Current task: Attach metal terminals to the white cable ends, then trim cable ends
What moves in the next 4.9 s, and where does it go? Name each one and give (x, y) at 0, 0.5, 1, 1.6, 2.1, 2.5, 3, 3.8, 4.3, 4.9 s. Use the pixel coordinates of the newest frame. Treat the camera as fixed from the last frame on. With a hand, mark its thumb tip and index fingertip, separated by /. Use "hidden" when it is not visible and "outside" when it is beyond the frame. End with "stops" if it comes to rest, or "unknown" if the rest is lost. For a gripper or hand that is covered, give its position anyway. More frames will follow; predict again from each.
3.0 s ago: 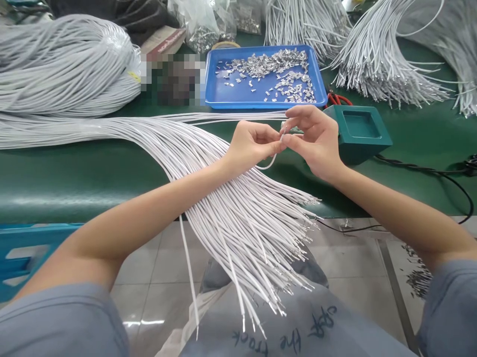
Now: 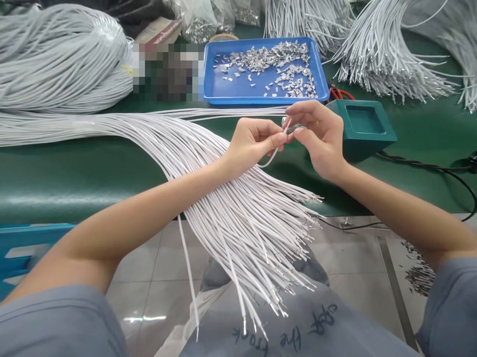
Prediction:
white cable: (267, 164) (266, 162) (266, 163) (266, 162) (267, 163) (267, 162) (264, 163) (266, 162) (277, 133) (259, 156)
small metal terminal: (291, 130) (287, 127) (288, 128) (287, 129) (287, 130) (287, 130) (286, 131) (285, 128) (280, 127) (276, 126)
left hand: (300, 135)/(286, 145) (296, 131)/(285, 144) (298, 133)/(285, 146) (295, 135)/(284, 144) (299, 148)/(282, 150) (302, 148)/(282, 149) (298, 132)/(282, 145) (299, 135)/(285, 144) (285, 132)/(273, 136) (274, 127)/(272, 139)
right hand: (289, 127)/(285, 119) (295, 121)/(282, 119) (288, 119)/(285, 130) (294, 113)/(286, 120) (295, 117)/(282, 136) (282, 132)/(287, 139) (285, 132)/(290, 141) (280, 129)/(286, 137) (283, 134)/(290, 143) (278, 127)/(267, 116)

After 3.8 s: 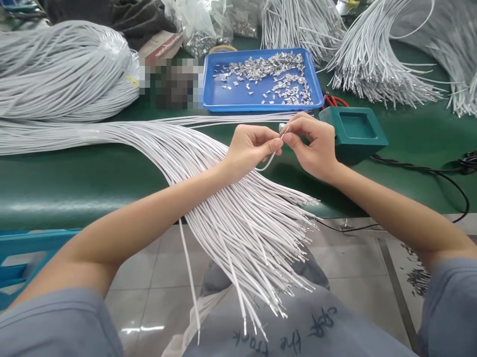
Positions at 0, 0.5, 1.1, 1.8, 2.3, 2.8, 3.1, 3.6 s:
white cable: (265, 167) (274, 139) (257, 161) (270, 132) (263, 157) (261, 158) (260, 158) (256, 159)
left hand: (295, 142)/(282, 149) (282, 138)/(271, 142) (271, 134)/(270, 145) (268, 135)/(271, 142) (277, 129)/(282, 118) (277, 134)/(278, 125) (276, 136)/(277, 127) (273, 137)/(274, 127)
right hand: (277, 136)/(283, 143) (280, 141)/(287, 149) (276, 133)/(265, 123) (273, 130)/(279, 141) (298, 135)/(296, 130) (298, 133)/(299, 137) (297, 134)/(300, 138) (305, 110)/(298, 117)

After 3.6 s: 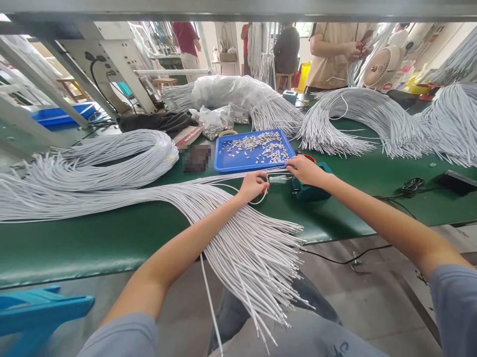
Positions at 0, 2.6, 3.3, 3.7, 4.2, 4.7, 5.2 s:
left hand: (269, 184)/(268, 178) (284, 196)/(274, 207) (274, 175)/(271, 182) (276, 177)/(273, 183) (276, 176)/(273, 181) (279, 179)/(275, 181) (279, 179)/(276, 181)
right hand: (287, 166)/(284, 169) (257, 195)/(257, 194) (270, 174)/(269, 163) (270, 175)/(269, 167) (274, 170)/(274, 170) (271, 171)/(275, 163) (273, 172)/(277, 162)

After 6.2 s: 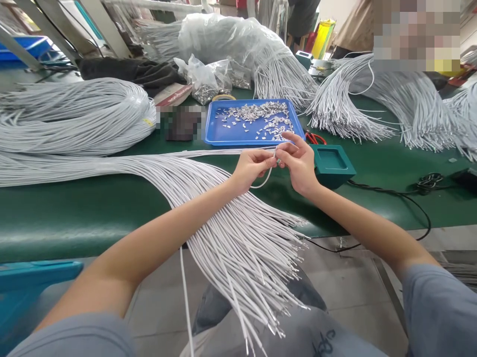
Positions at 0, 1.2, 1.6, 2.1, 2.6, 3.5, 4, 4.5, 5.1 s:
right hand: (275, 152)/(281, 135) (276, 149)/(279, 139) (275, 151)/(278, 140) (279, 148)/(279, 139) (280, 145)/(278, 141) (285, 149)/(276, 145) (276, 149)/(278, 137) (276, 148)/(278, 135) (281, 147)/(280, 137)

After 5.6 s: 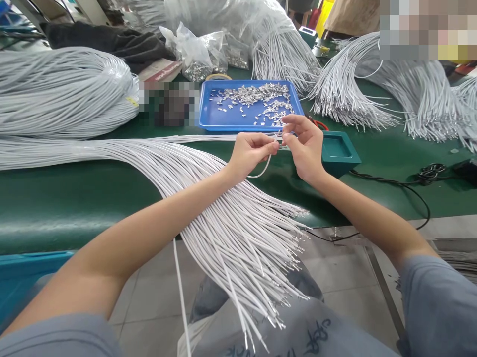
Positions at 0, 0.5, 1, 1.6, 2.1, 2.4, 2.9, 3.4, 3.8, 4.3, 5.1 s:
white cable: (262, 174) (262, 173) (262, 174) (262, 173) (261, 173) (261, 172) (259, 172) (269, 143) (250, 166) (255, 172) (257, 177)
left hand: (289, 146)/(280, 149) (290, 148)/(280, 150) (291, 146)/(281, 151) (289, 142)/(282, 150) (285, 137)/(279, 146) (284, 139)/(278, 147) (286, 138)/(282, 152) (272, 139)/(272, 148) (276, 138)/(270, 143) (272, 144)/(270, 152) (267, 154)/(271, 146)
right hand: (281, 130)/(277, 121) (278, 131)/(277, 120) (278, 133)/(278, 120) (280, 129)/(277, 123) (280, 128)/(271, 120) (272, 135)/(273, 121) (278, 134)/(288, 139) (278, 141)/(280, 137) (278, 134)/(266, 131) (275, 137)/(274, 145) (283, 155)/(286, 153)

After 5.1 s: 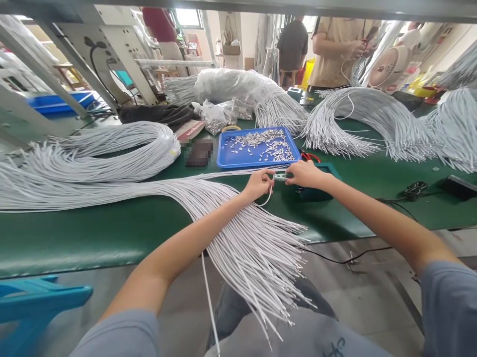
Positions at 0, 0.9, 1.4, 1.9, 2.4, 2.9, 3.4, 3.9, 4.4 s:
white cable: (266, 201) (265, 200) (264, 198) (253, 184) (244, 172) hidden hidden hidden hidden
left hand: (272, 182)/(276, 175) (275, 181)/(274, 175) (273, 180)/(274, 172) (282, 197)/(281, 198) (235, 175)/(240, 177) (283, 190)/(282, 196) (277, 179)/(272, 184) (283, 188)/(275, 191) (284, 187)/(275, 192)
right hand: (286, 182)/(288, 180) (285, 177)/(291, 180) (293, 160)/(286, 162) (265, 208)/(259, 213) (266, 207)/(258, 212) (264, 205)/(262, 210) (277, 179)/(274, 168) (275, 183)/(271, 176) (275, 183)/(276, 182)

